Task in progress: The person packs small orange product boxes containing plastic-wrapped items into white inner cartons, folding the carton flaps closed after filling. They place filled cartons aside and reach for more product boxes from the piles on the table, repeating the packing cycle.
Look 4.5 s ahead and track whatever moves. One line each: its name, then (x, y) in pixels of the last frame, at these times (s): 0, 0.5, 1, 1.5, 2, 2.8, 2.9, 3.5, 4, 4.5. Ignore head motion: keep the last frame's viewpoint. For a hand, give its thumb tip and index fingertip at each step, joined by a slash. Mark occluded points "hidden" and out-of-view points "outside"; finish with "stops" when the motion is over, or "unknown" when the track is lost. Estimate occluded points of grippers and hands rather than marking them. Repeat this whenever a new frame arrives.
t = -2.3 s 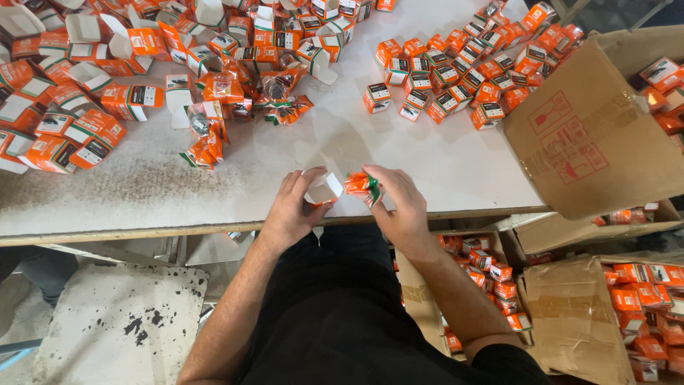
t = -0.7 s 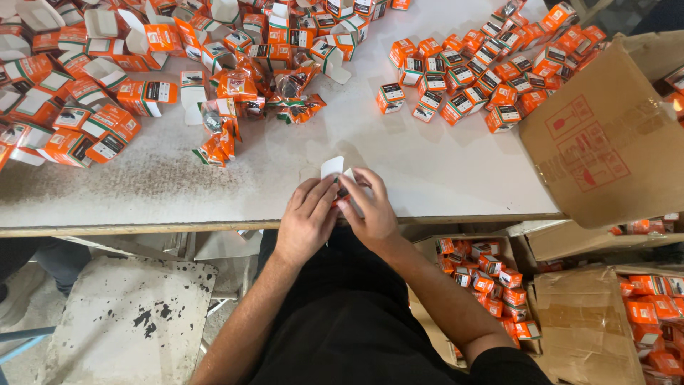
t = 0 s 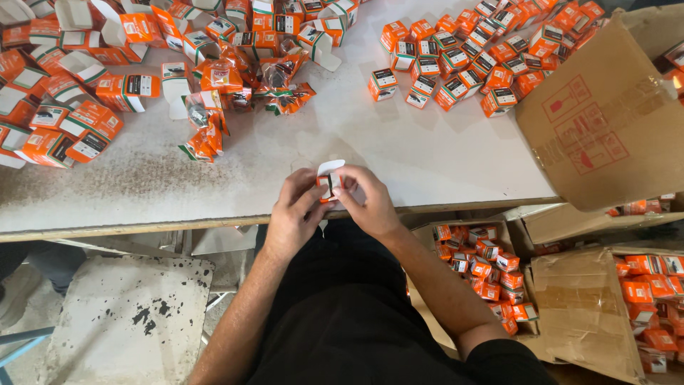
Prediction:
small orange carton: (329, 184) (333, 191) (339, 174) (408, 104) stops
small orange carton: (126, 90) (126, 90) (126, 90) (126, 90) (142, 88) (327, 190) (327, 191) (330, 184) (326, 176) (328, 174)
orange plastic-wrapped item: (203, 143) (203, 143) (203, 143) (294, 185) (334, 185) (352, 199) (352, 199) (345, 173) (343, 179) (332, 177)
left hand: (332, 204)/(324, 187) (333, 206)/(311, 188) (299, 197)/(299, 185) (278, 187)/(282, 172) (142, 95)/(120, 62) (311, 205)/(330, 194) (308, 212)/(317, 195) (331, 203)/(328, 174) (328, 199)/(322, 157) (330, 200)/(323, 162)
right hand: (337, 190)/(337, 171) (336, 193)/(333, 177) (352, 188)/(341, 168) (292, 200)/(292, 176) (335, 187)/(321, 170) (345, 189)/(337, 172) (343, 188)/(334, 170) (339, 179)/(347, 167) (352, 195)/(348, 167) (340, 171)/(332, 159)

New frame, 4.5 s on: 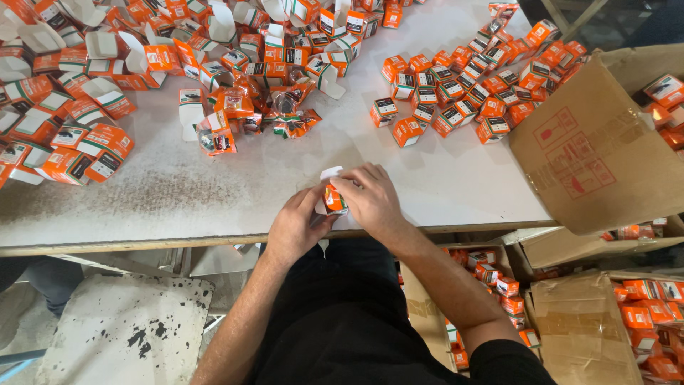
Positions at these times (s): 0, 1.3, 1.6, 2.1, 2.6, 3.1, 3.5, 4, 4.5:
small orange carton: (330, 195) (332, 201) (335, 206) (336, 210) (334, 214) (338, 211) (377, 138) (389, 118) (389, 118)
small orange carton: (191, 110) (191, 110) (191, 110) (191, 110) (191, 110) (191, 110) (191, 110) (191, 110) (191, 126)
orange plastic-wrapped item: (216, 135) (216, 135) (216, 135) (216, 135) (216, 135) (216, 135) (216, 135) (321, 230) (332, 219)
left hand: (332, 221)/(325, 184) (333, 221)/(327, 201) (336, 224)/(323, 211) (337, 225)/(317, 204) (328, 227)/(330, 217) (327, 231)/(328, 224) (253, 174)/(248, 147) (236, 177)/(252, 153) (179, 112)/(175, 111)
right hand: (342, 192)/(335, 181) (342, 220)/(335, 203) (345, 213)/(340, 191) (339, 217)/(332, 201) (338, 227)/(332, 209) (339, 229)/(332, 211) (370, 168)/(381, 133) (274, 210)/(270, 169) (323, 225)/(322, 215)

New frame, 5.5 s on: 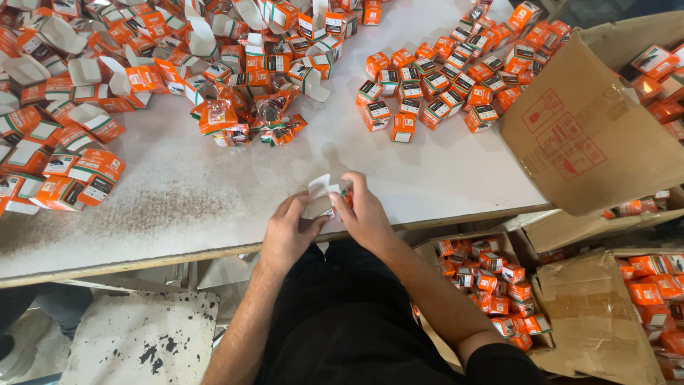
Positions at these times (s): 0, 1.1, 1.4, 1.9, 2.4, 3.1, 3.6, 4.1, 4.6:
small orange carton: (322, 200) (325, 202) (324, 202) (329, 198) (330, 205) (328, 206) (392, 141) stops
orange plastic-wrapped item: (347, 198) (327, 208) (325, 208) (331, 201) (330, 205) hidden hidden hidden hidden
left hand: (326, 217)/(311, 197) (330, 221)/(319, 193) (330, 224)/(319, 201) (327, 222)/(323, 203) (329, 224)/(319, 210) (322, 230)/(325, 214) (213, 107)/(212, 101) (314, 90)/(314, 86) (311, 84)/(314, 76)
right hand: (333, 197)/(342, 177) (340, 208)/(330, 195) (334, 204)/(329, 193) (335, 213)/(335, 189) (335, 207)/(337, 185) (334, 224)/(322, 203) (383, 161)/(389, 134) (328, 214)/(332, 197) (344, 208)/(331, 191)

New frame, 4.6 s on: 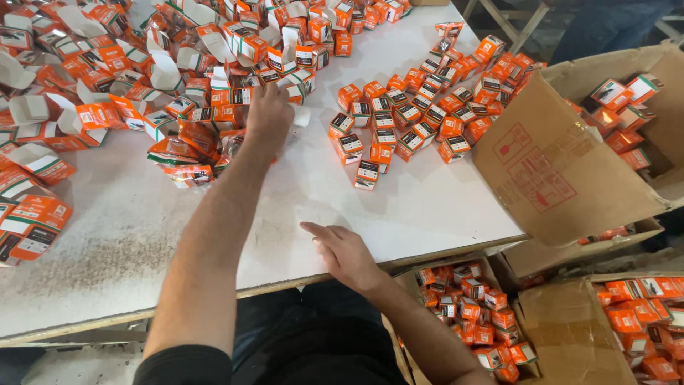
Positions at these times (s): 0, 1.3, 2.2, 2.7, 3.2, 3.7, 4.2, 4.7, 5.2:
small orange carton: (289, 102) (301, 240) (300, 239) (302, 236) (305, 235) (300, 237) (304, 239) (307, 241) (307, 248)
orange plastic-wrapped item: hidden (324, 247) (300, 246) (301, 245) (303, 242) (305, 240) (306, 238) (307, 242) hidden
left hand: (284, 115)/(286, 106) (304, 259)/(293, 236) (310, 261)/(296, 238) (308, 265)/(291, 236) (306, 263)/(305, 245) (307, 259)/(295, 247) (306, 258)/(293, 245) (308, 261)/(296, 240) (308, 264)/(289, 240)
right hand: (319, 243)/(305, 227) (312, 251)/(310, 222) (302, 255)/(303, 233) (303, 252)/(302, 234) (314, 257)/(309, 233) (317, 254)/(317, 227) (312, 255)/(314, 222) (315, 247)/(316, 221) (316, 259)/(306, 243)

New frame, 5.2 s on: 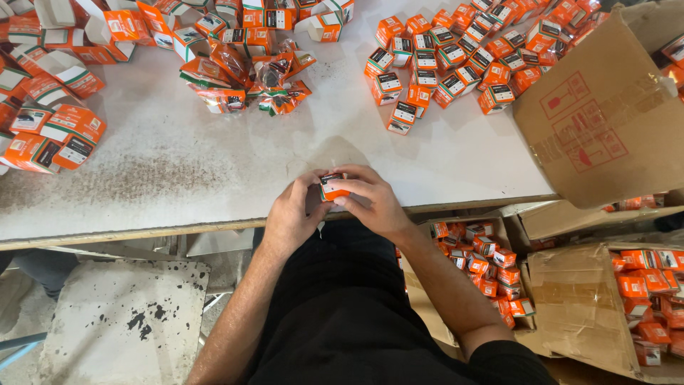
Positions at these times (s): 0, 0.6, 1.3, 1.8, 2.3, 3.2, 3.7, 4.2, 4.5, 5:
small orange carton: (333, 187) (334, 185) (396, 88) stops
small orange carton: hidden hidden hidden (319, 87) (282, 130) (307, 188) (326, 164) (328, 188) (326, 187) (323, 178)
orange plastic-wrapped item: hidden hidden hidden hidden hidden (352, 173) (345, 181) (335, 173) (351, 181) (362, 175)
left hand: (331, 205)/(315, 179) (327, 207)/(328, 195) (351, 26)/outside (314, 103)/(319, 69) (308, 171)/(277, 116) (314, 203)/(300, 189) (329, 202)/(322, 193) (325, 207)/(334, 182) (314, 210)/(314, 199) (324, 204)/(317, 166)
right hand: (340, 200)/(332, 183) (346, 201)/(339, 189) (354, 166)/(351, 150) (327, 111)/(323, 68) (307, 134)/(314, 106) (355, 179)/(352, 172) (328, 185)/(338, 167) (341, 182)/(336, 170) (341, 180)/(340, 168) (366, 189)/(362, 168)

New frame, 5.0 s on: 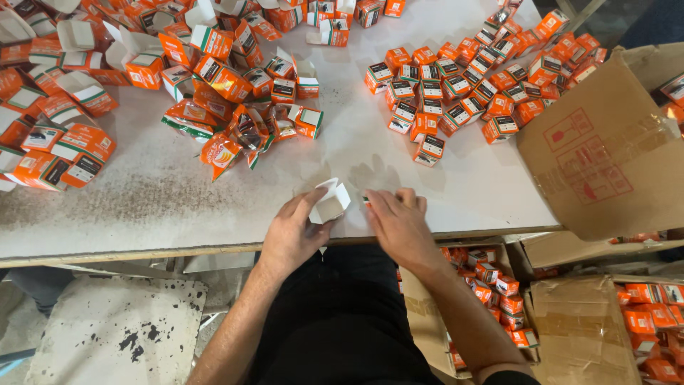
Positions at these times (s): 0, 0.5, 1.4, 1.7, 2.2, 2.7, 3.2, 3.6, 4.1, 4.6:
small orange carton: (328, 202) (320, 195) (335, 204) (337, 200) (335, 205) (338, 214) (339, 208) (401, 132) stops
orange plastic-wrapped item: (367, 200) (327, 194) (332, 210) (338, 205) (334, 209) hidden hidden hidden hidden hidden
orange plastic-wrapped item: (221, 153) (221, 153) (221, 153) (221, 153) (221, 153) (221, 153) (221, 153) (281, 194) (325, 216) hidden
left hand: (328, 227)/(322, 189) (326, 229)/(318, 175) (333, 229)/(322, 211) (338, 226)/(331, 205) (335, 229)/(331, 210) (335, 231)/(316, 212) (327, 237)/(326, 220) (270, 224)/(275, 212) (308, 129)/(293, 111) (326, 138)/(319, 99)
right hand: (370, 214)/(367, 193) (336, 222)/(326, 211) (337, 221)/(333, 199) (348, 215)/(345, 189) (342, 206)/(342, 192) (339, 225)/(335, 207) (352, 222)/(340, 204) (329, 223)/(330, 187) (311, 232)/(325, 207) (334, 223)/(318, 208)

